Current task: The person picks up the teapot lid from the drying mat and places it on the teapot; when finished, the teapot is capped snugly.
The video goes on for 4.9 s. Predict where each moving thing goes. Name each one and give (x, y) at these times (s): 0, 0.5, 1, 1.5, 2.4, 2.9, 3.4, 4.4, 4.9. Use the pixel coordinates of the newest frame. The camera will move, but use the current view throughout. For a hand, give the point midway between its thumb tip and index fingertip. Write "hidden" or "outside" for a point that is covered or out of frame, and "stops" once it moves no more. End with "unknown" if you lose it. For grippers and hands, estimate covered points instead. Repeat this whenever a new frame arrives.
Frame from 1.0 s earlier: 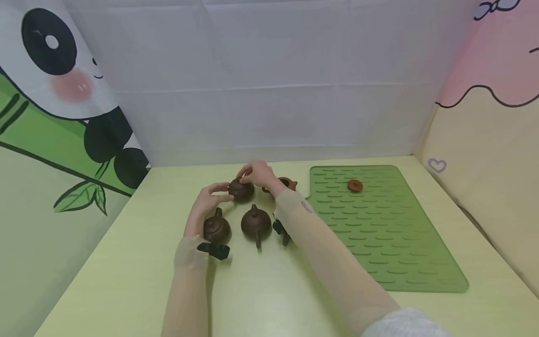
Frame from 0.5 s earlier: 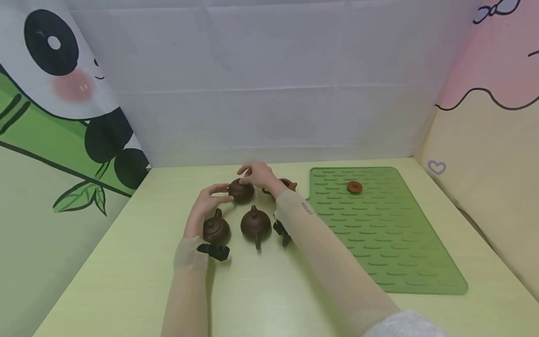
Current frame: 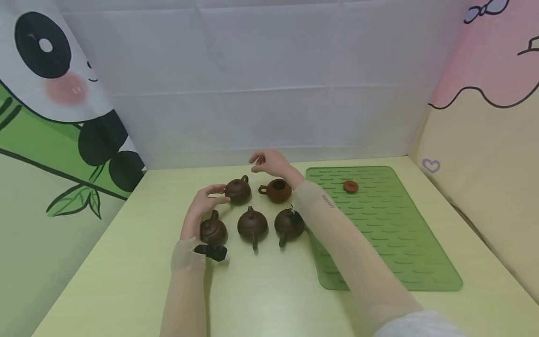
small reddish-brown teapot lid: (350, 186) (350, 186) (350, 186) (350, 186) (350, 186) (350, 186) (350, 186) (348, 185) (331, 171)
left hand: (220, 192) (220, 191) (219, 189) (227, 170) (260, 178) (259, 184) stops
right hand: (243, 167) (267, 154) (295, 154) (314, 155) (334, 158) (339, 170) (341, 180) (341, 181) (324, 171)

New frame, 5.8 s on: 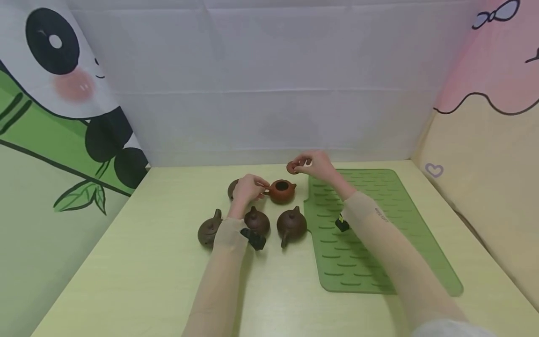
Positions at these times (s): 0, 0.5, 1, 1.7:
small reddish-brown teapot lid: (293, 168) (281, 176) (281, 183) (281, 185)
right hand: (286, 167) (274, 176) (272, 181) (274, 183)

